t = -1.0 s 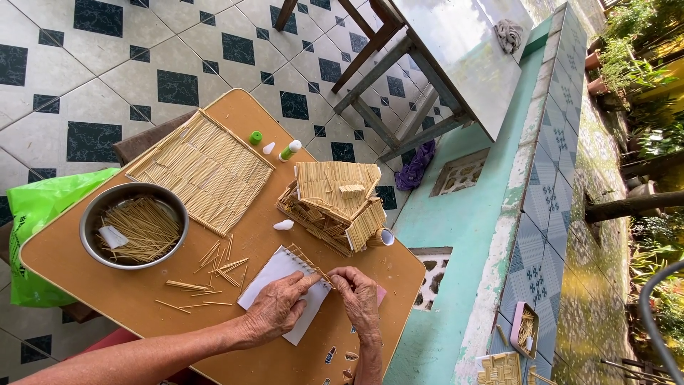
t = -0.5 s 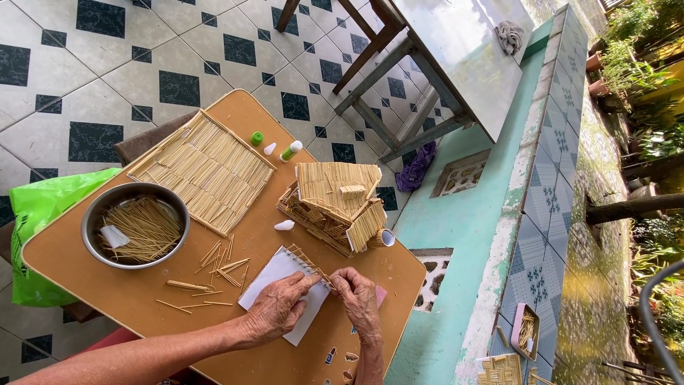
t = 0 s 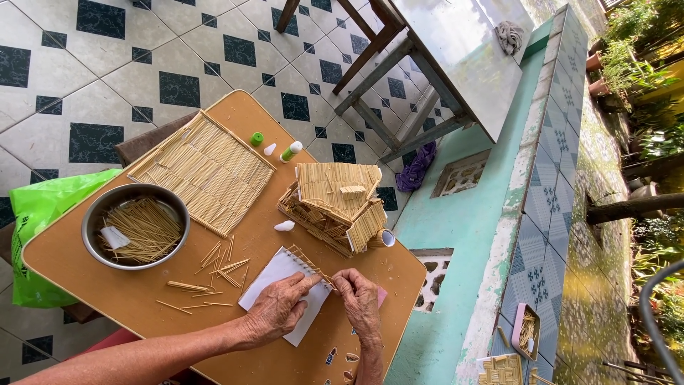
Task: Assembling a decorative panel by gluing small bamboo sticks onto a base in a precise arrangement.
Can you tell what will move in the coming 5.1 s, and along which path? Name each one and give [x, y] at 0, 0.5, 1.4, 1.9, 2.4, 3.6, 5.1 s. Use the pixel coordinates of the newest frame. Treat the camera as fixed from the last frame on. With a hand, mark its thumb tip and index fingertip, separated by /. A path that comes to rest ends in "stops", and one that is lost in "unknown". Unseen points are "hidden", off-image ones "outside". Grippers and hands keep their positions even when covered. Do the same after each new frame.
thin bamboo stick: [327, 279] [328, 280] [328, 282] [327, 284] [334, 283] [309, 325] [327, 291]
left hand: [302, 302]/[322, 274] [301, 302]/[321, 273] [299, 302]/[320, 282] [310, 280]/[319, 278] [300, 285]/[322, 276] [310, 309]/[308, 315] [300, 306]/[313, 288]
right hand: [337, 278]/[333, 283] [337, 278]/[333, 281] [338, 281]/[332, 280] [336, 282]/[331, 281] [347, 286]/[342, 286] [314, 329]/[311, 333] [334, 298]/[336, 302]

